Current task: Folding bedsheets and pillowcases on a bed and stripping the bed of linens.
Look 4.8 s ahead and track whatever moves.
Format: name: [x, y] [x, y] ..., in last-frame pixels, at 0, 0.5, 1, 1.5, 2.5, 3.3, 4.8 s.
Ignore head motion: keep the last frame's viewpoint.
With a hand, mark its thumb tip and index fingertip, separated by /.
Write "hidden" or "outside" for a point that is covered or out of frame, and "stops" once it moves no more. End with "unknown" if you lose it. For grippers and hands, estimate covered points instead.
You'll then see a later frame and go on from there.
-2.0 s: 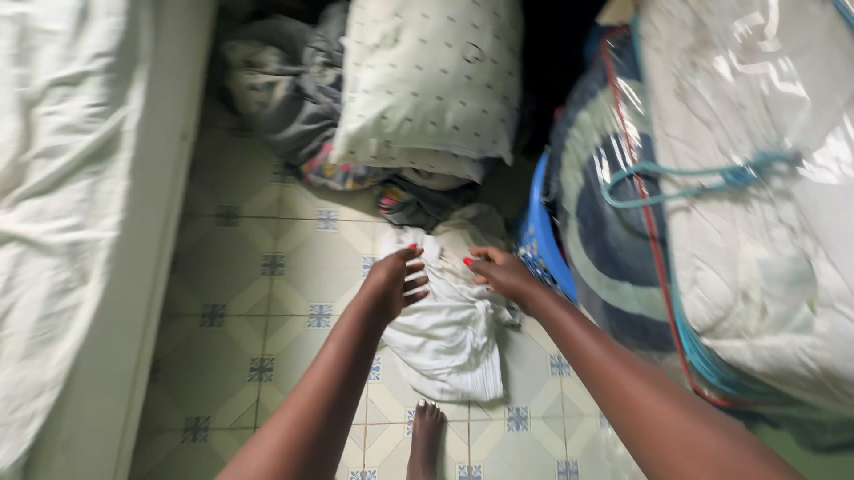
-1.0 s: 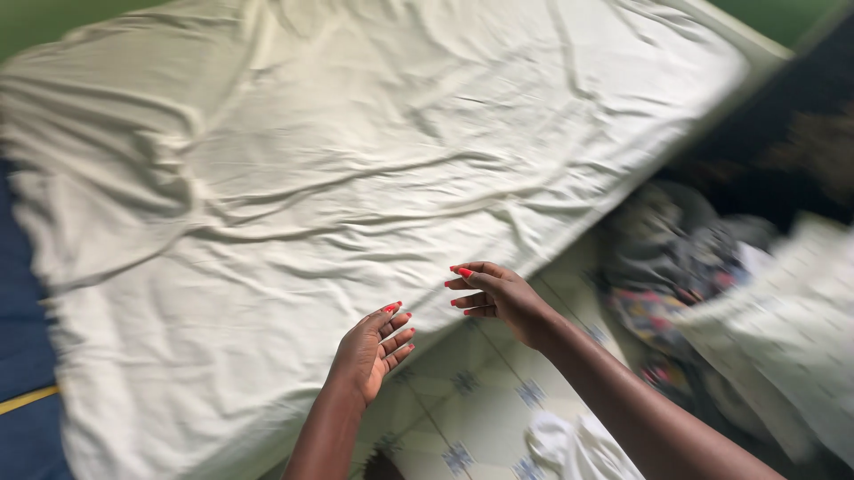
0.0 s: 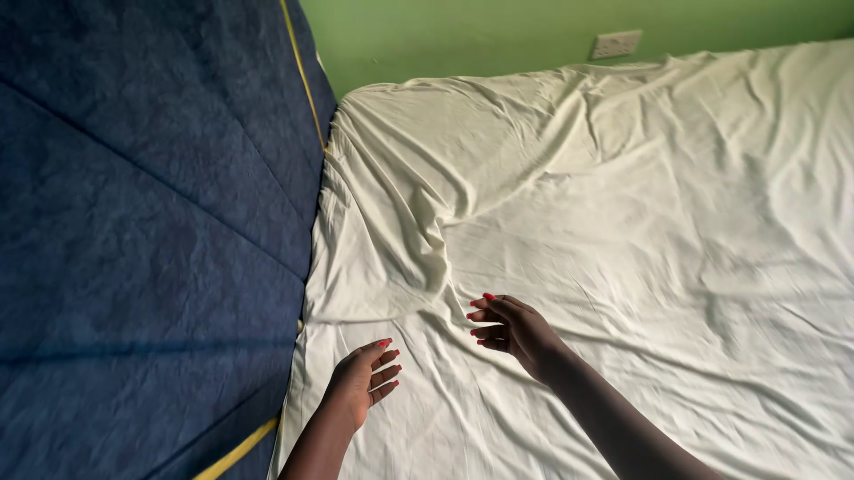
cream fitted bedsheet: [600, 253] [600, 253] [600, 253] [494, 220] [507, 226] [531, 224] [520, 235]
left hand: [384, 344]/[390, 344] [355, 306]/[364, 308] [332, 323]/[314, 311] [336, 328]/[332, 328] [362, 310]/[322, 307] [358, 282]/[347, 293] [364, 229]/[345, 255]
right hand: [490, 298]/[475, 305] [384, 281]/[378, 291] [338, 321]/[314, 309] [356, 318]/[322, 307] [385, 340]/[382, 336] [380, 318]/[379, 317] [362, 299]/[391, 317]

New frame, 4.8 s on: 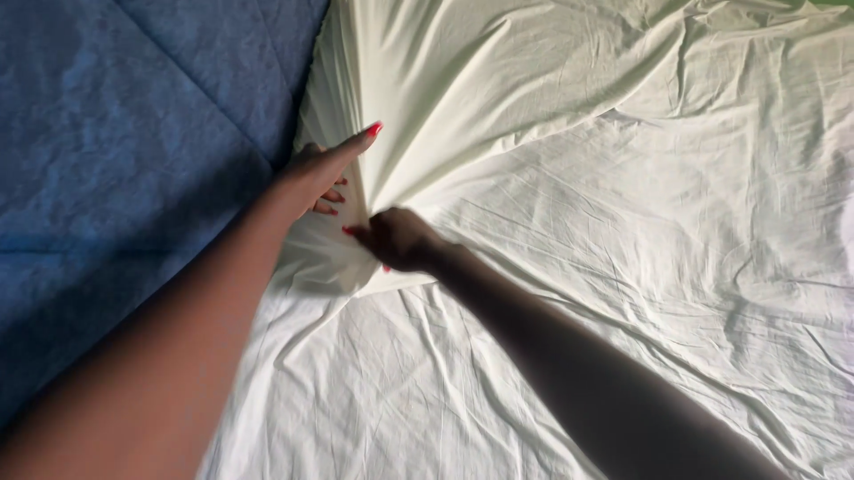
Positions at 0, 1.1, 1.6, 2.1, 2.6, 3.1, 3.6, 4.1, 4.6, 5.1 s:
cream fitted bedsheet: [574, 213] [662, 281] [654, 299] [668, 394] [677, 401] [693, 474] [700, 471] outside outside outside
left hand: [375, 137]/[343, 160] [413, 264]/[397, 269] [460, 242]/[430, 224] [522, 308]/[518, 301] [501, 328]/[499, 335] [562, 461]/[566, 432] [603, 447]/[577, 384] outside outside outside
right hand: [347, 228]/[377, 258] [495, 235]/[462, 258] [492, 281]/[485, 295] [474, 376]/[472, 379] [595, 308]/[574, 304] [656, 440]/[638, 449] outside outside outside outside

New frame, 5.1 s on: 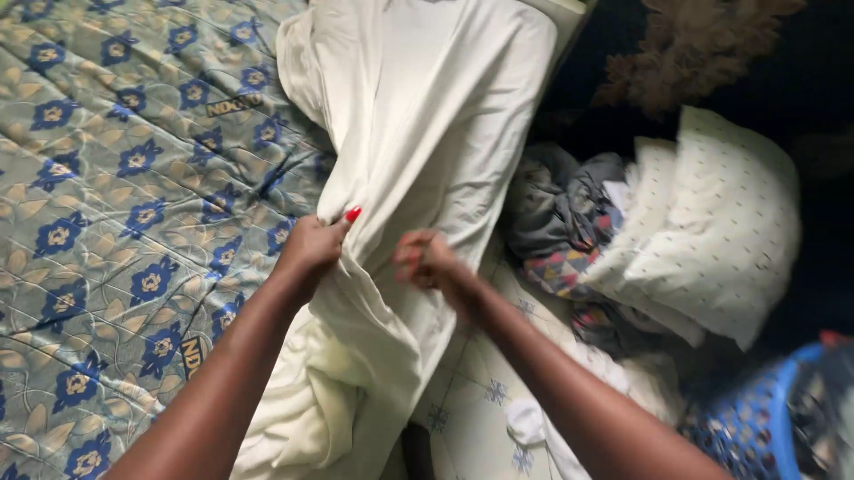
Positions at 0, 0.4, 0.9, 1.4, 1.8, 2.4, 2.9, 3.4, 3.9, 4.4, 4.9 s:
cream fitted bedsheet: [380, 233] [361, 308] [385, 314] [414, 238] [387, 263] [310, 463] outside outside outside outside outside
left hand: [347, 219]/[345, 230] [365, 308]/[370, 315] [431, 217]/[395, 242] [433, 210]/[439, 208] [435, 284]/[432, 284] outside outside outside outside outside outside
right hand: [413, 265]/[397, 243] [408, 187]/[396, 187] [434, 265]/[439, 267] [422, 298]/[424, 288] [458, 188]/[437, 215] [383, 338]/[369, 264] [296, 423]/[287, 416] outside outside outside outside

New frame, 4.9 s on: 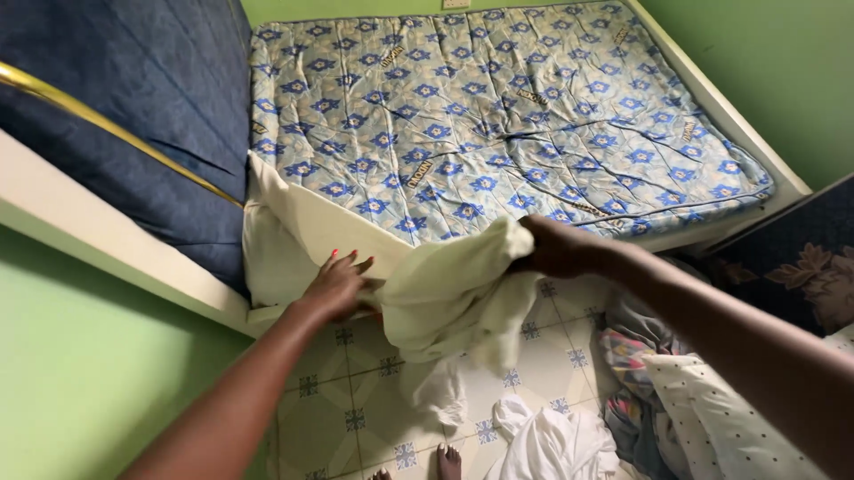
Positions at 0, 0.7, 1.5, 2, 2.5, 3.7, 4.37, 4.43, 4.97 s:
cream fitted bedsheet: [427, 293] [423, 285] [391, 313] [383, 299] [381, 317] [397, 310] [367, 282] [356, 273] [259, 285]
left hand: [381, 319]/[379, 284] [372, 216]/[381, 200] [414, 324]/[416, 310] [373, 261]/[365, 257] [338, 273]/[337, 277] [321, 270]/[325, 269] [312, 149]/[312, 145] [280, 145]/[280, 148] [104, 40]/[94, 14]
right hand: [508, 269]/[506, 254] [507, 240]/[502, 213] [389, 265]/[400, 258] [463, 230]/[453, 232] [367, 333]/[354, 247] [487, 269]/[477, 267] [419, 244]/[436, 240] [437, 244]/[454, 248] [276, 186]/[308, 146]

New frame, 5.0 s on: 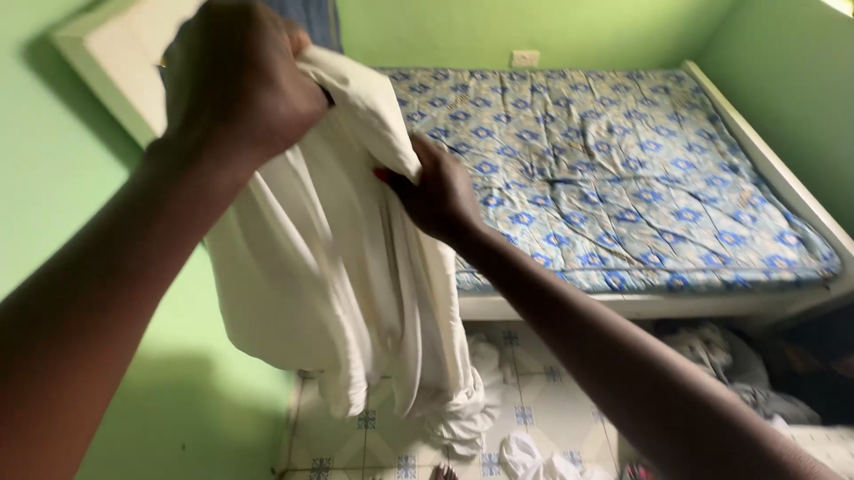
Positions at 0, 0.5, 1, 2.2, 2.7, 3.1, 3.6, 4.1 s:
cream fitted bedsheet: [347, 253] [291, 265] [352, 332] [328, 332] [314, 389] [331, 360] [359, 271] [378, 260]
left hand: [299, 66]/[297, 50] [58, 77]/[31, 66] [324, 241]/[296, 227] [172, 308]/[170, 315] [201, 348]/[193, 352] [355, 322]/[317, 285] [292, 194]/[314, 183] [203, 223]/[243, 209]
right hand: [372, 181]/[398, 157] [419, 138]/[418, 143] [307, 162]/[300, 149] [392, 224]/[386, 196] [367, 284]/[369, 273] [299, 247]/[280, 230] [395, 356]/[429, 270] [478, 153]/[456, 158]

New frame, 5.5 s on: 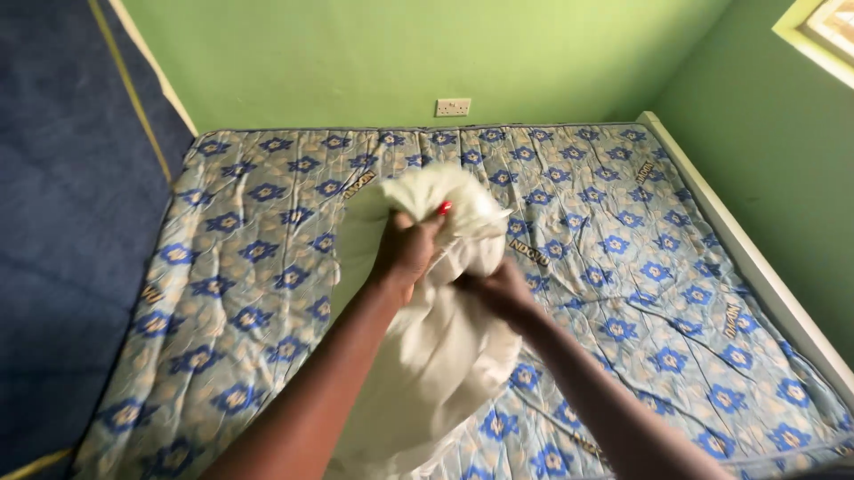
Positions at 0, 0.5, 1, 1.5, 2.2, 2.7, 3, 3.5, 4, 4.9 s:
cream fitted bedsheet: [420, 313] [537, 251] [532, 282] [546, 277] [532, 222] [542, 192] [546, 176] [550, 164] [548, 159] [616, 283]
left hand: [436, 210]/[444, 208] [450, 217]/[434, 204] [482, 216]/[472, 198] [504, 188]/[501, 168] [508, 169]/[513, 154] [517, 145]/[522, 131] [510, 149]/[521, 134] [511, 148]/[520, 133] [541, 141]/[544, 126] [577, 250]/[595, 235]
right hand: [456, 276]/[461, 259] [545, 254]/[570, 225] [526, 270]/[547, 259] [535, 234]/[557, 234] [538, 198]/[561, 197] [545, 174]/[567, 168] [545, 162]/[568, 150] [552, 158]/[571, 144] [549, 138]/[566, 144] [644, 299]/[659, 307]

